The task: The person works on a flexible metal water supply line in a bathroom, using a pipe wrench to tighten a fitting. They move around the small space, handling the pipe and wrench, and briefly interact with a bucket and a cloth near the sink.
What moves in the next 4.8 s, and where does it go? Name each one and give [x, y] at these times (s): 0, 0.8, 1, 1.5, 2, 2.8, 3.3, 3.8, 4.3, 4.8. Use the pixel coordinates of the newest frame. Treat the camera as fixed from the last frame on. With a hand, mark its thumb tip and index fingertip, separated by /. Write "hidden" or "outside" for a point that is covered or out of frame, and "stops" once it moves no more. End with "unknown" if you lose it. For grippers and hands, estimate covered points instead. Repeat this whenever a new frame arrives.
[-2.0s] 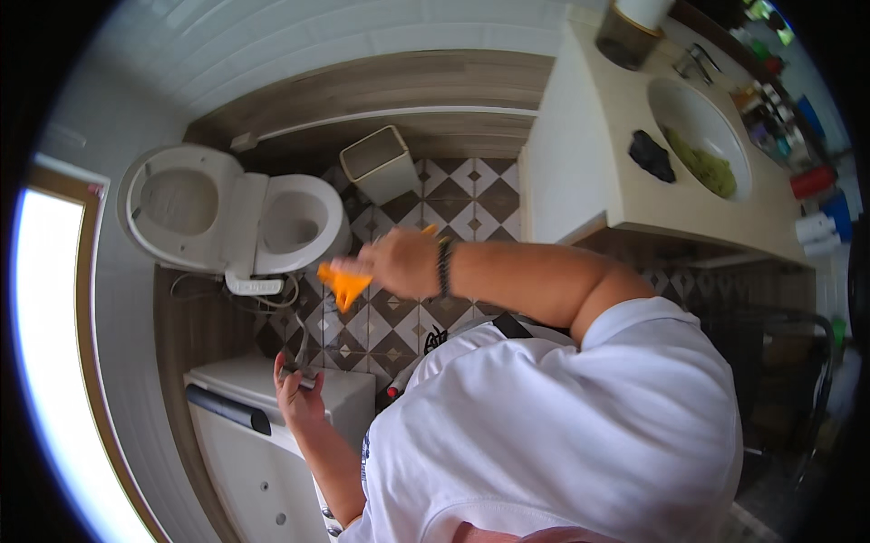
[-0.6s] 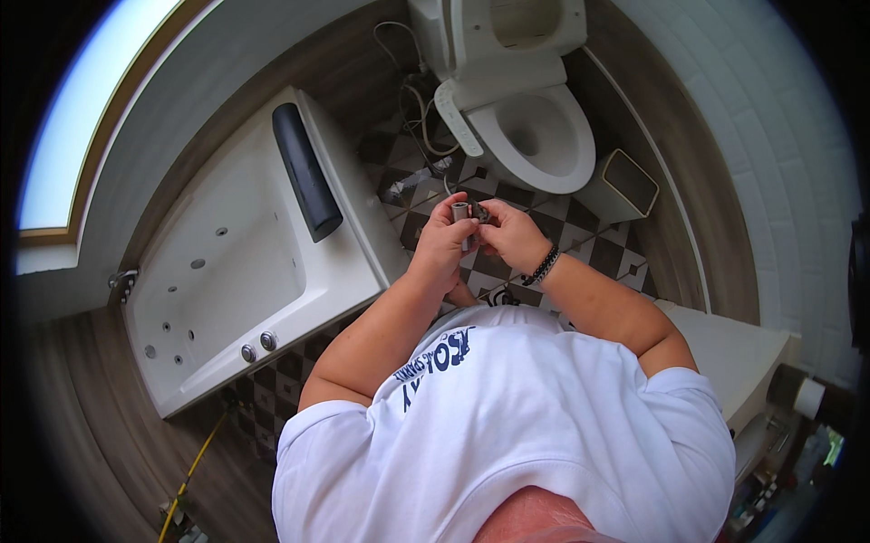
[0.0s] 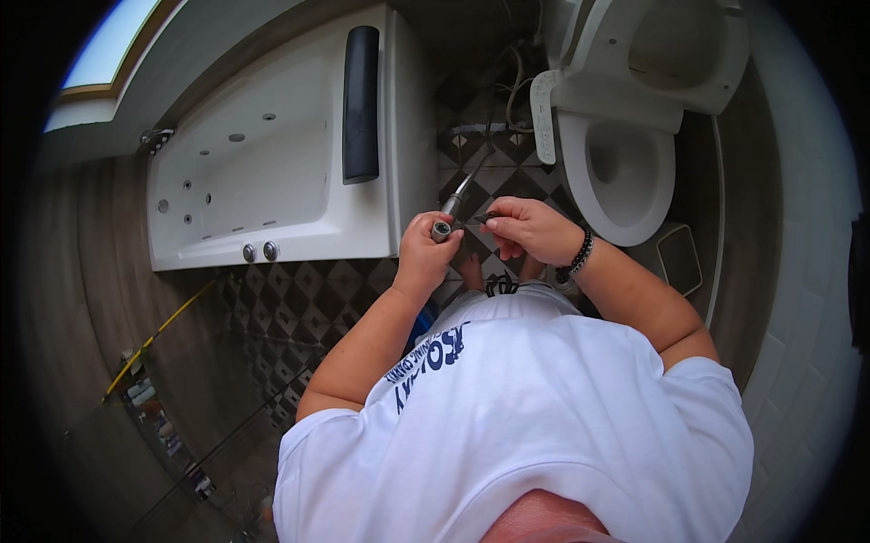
chrome bidet sprayer with hose: [447, 214] [443, 254] [431, 264] [419, 268] [400, 272] [397, 268] [404, 263] stops
small dark wrench: [483, 217] [451, 250] [438, 265] [421, 280] [400, 286] [397, 283] hidden hidden hidden hidden
left hand: [459, 233]/[449, 224] [460, 271]/[453, 265] [451, 279]/[440, 278] [435, 285]/[420, 281] [416, 294]/[406, 284] [414, 292]/[400, 282] [421, 287]/[411, 276] [421, 281]/[419, 272] [419, 280]/[415, 267] [421, 281]/[418, 263]
right hand: [490, 226]/[483, 232] [461, 257]/[463, 252] [447, 272]/[450, 265] [425, 290]/[428, 284] [408, 296]/[414, 295] [401, 293]/[409, 290] [410, 290]/[415, 287] [411, 290]/[416, 287] [407, 282]/[414, 281] [407, 282]/[414, 281]

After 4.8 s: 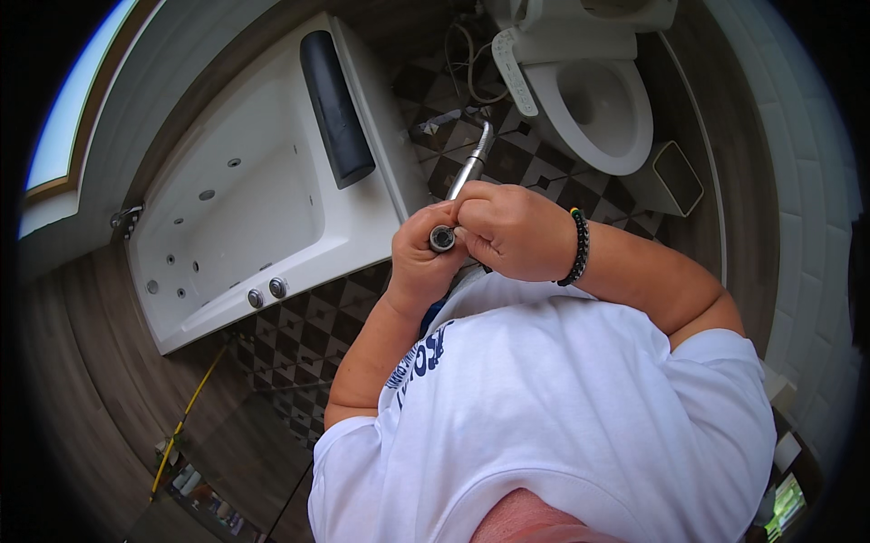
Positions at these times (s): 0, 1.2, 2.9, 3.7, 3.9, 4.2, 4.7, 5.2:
chrome bidet sprayer with hose: [449, 223] [447, 225] [477, 221] stops
left hand: [473, 242]/[464, 223] [471, 240]/[462, 225] [499, 232]/[491, 215] [495, 234]/[485, 218] [493, 238]/[484, 221] [491, 235]/[481, 218] [492, 235]/[482, 217] [496, 230]/[485, 213]
right hand: [466, 240]/[475, 235] [464, 241]/[473, 236] [489, 236]/[502, 239] [488, 233]/[497, 233] [483, 237]/[490, 236] [482, 234]/[486, 232] [484, 234]/[493, 235] [479, 231]/[495, 233]

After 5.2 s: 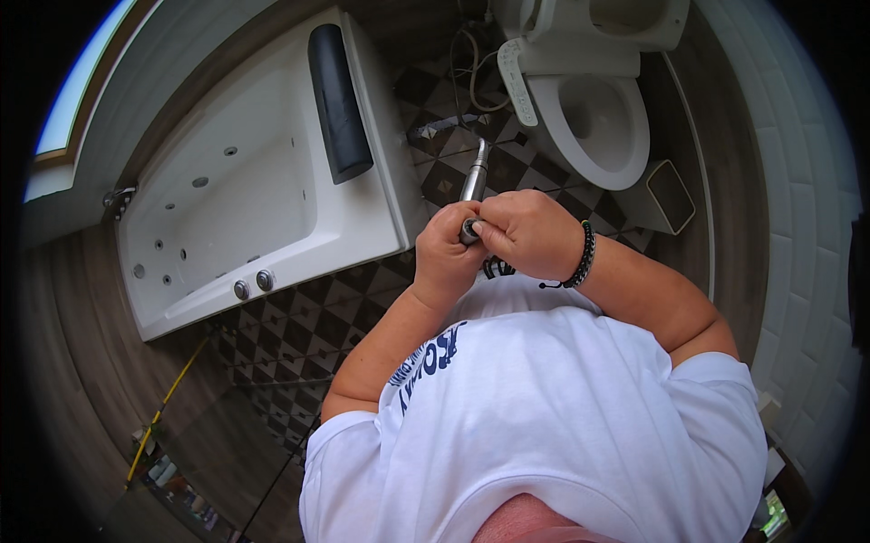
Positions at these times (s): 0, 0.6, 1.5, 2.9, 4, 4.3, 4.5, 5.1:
chrome bidet sprayer with hose: [469, 220] [474, 240] [464, 235] [465, 230] [463, 234] stops
left hand: [493, 232]/[483, 215] [495, 255]/[498, 231] [485, 252]/[488, 237] [488, 249]/[491, 227] [485, 254]/[488, 232] [482, 256]/[486, 233] [480, 258]/[483, 234] [486, 252]/[486, 233]

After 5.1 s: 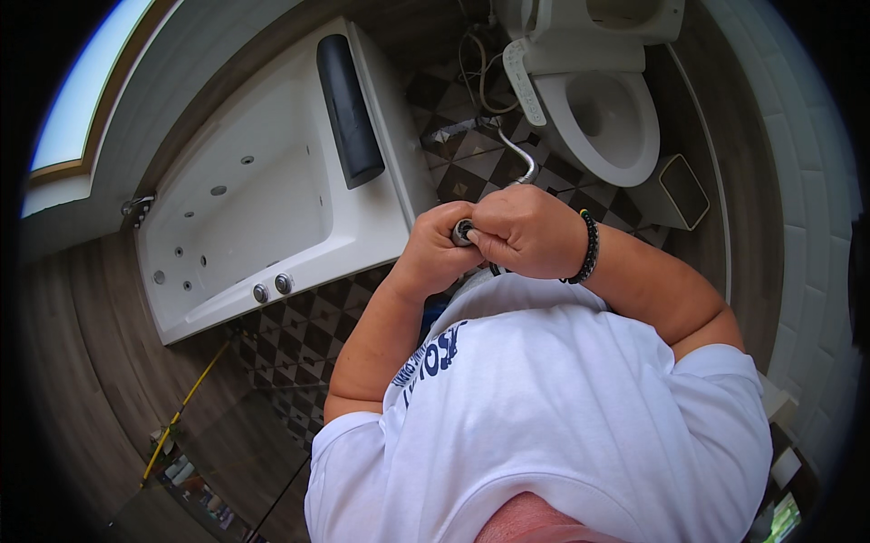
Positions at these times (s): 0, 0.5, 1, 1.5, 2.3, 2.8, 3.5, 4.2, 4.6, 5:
chrome bidet sprayer with hose: [464, 232] [467, 225] [465, 221] [461, 227] [467, 230] [472, 214] [467, 193] [357, 124] [393, 148] [400, 168]
small dark wrench: hidden hidden hidden hidden hidden hidden [515, 164] [451, 151] [450, 160] [430, 128]
left hand: [491, 249]/[490, 230] [489, 241]/[494, 224] [485, 236]/[488, 219] [479, 243]/[488, 224] [482, 250]/[493, 232] [481, 227]/[489, 211] [479, 213]/[476, 196] [371, 97]/[279, 94] [342, 152]/[374, 128] [354, 153]/[393, 151]
right hand: [476, 232]/[487, 233] [483, 223]/[488, 222] [480, 215]/[483, 215] [477, 232]/[498, 233] [487, 229]/[500, 228] [492, 207]/[501, 207] [514, 167]/[511, 185] [445, 137]/[442, 152] [442, 146]/[442, 158] [435, 129]/[443, 140]

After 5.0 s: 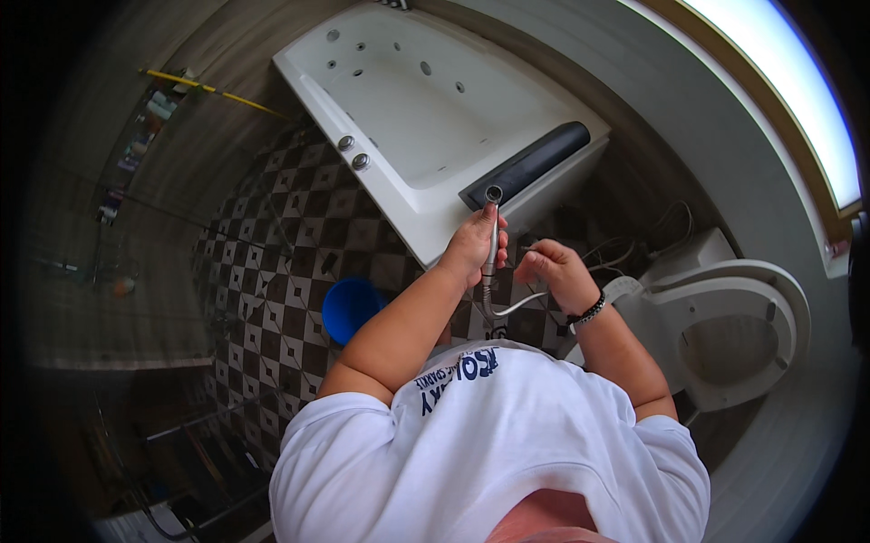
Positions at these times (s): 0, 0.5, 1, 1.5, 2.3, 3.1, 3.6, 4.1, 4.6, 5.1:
chrome bidet sprayer with hose: [491, 236] [520, 276] [519, 295] [545, 316] [552, 330] [543, 327] [538, 322] [524, 322] [540, 279] [536, 252]
small dark wrench: [527, 248] [567, 253] [567, 278] [583, 299] [605, 331] hidden hidden hidden [601, 281] [558, 256]
left hand: [490, 200]/[502, 226] [543, 254]/[527, 280] [552, 280]/[528, 301] [583, 305]/[556, 322] [588, 326]/[559, 338] [575, 324]/[548, 336] [573, 319]/[548, 329] [562, 319]/[537, 329] [560, 259]/[551, 278] [544, 247]/[534, 268]
right hand: [528, 252]/[522, 261] [562, 256]/[567, 255] [566, 282]/[577, 282] [595, 318]/[601, 318] [602, 335]/[609, 338] [587, 341]/[591, 339] [589, 333]/[587, 328] [576, 345]/[570, 337] [595, 282]/[592, 286] [555, 256]/[556, 265]

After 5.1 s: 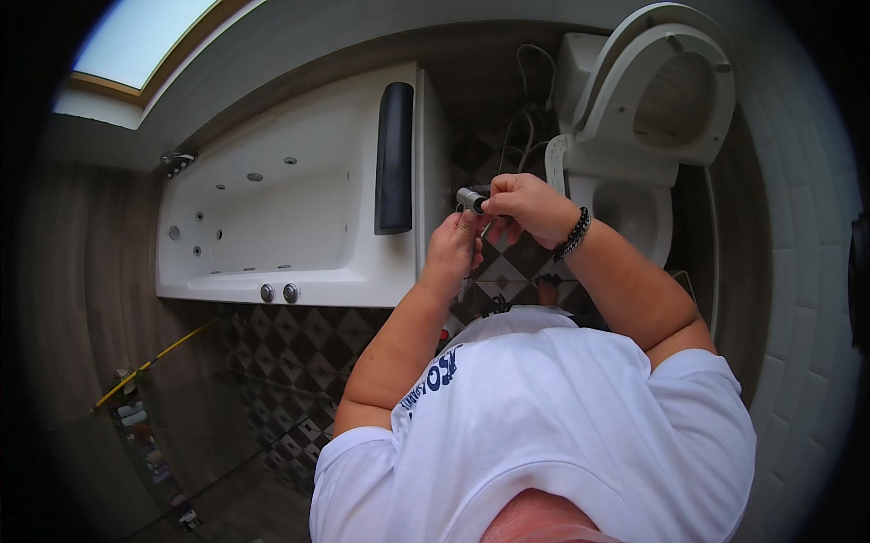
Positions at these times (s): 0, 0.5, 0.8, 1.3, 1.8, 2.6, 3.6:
chrome bidet sprayer with hose: [469, 217] [459, 223] [462, 220] [467, 222] [468, 224] [465, 232] [454, 241]
left hand: [470, 208]/[482, 228] [463, 216]/[474, 232] [462, 212]/[474, 233] [473, 211]/[481, 229] [473, 210]/[482, 232] [469, 216]/[471, 242] [439, 206]/[460, 228]

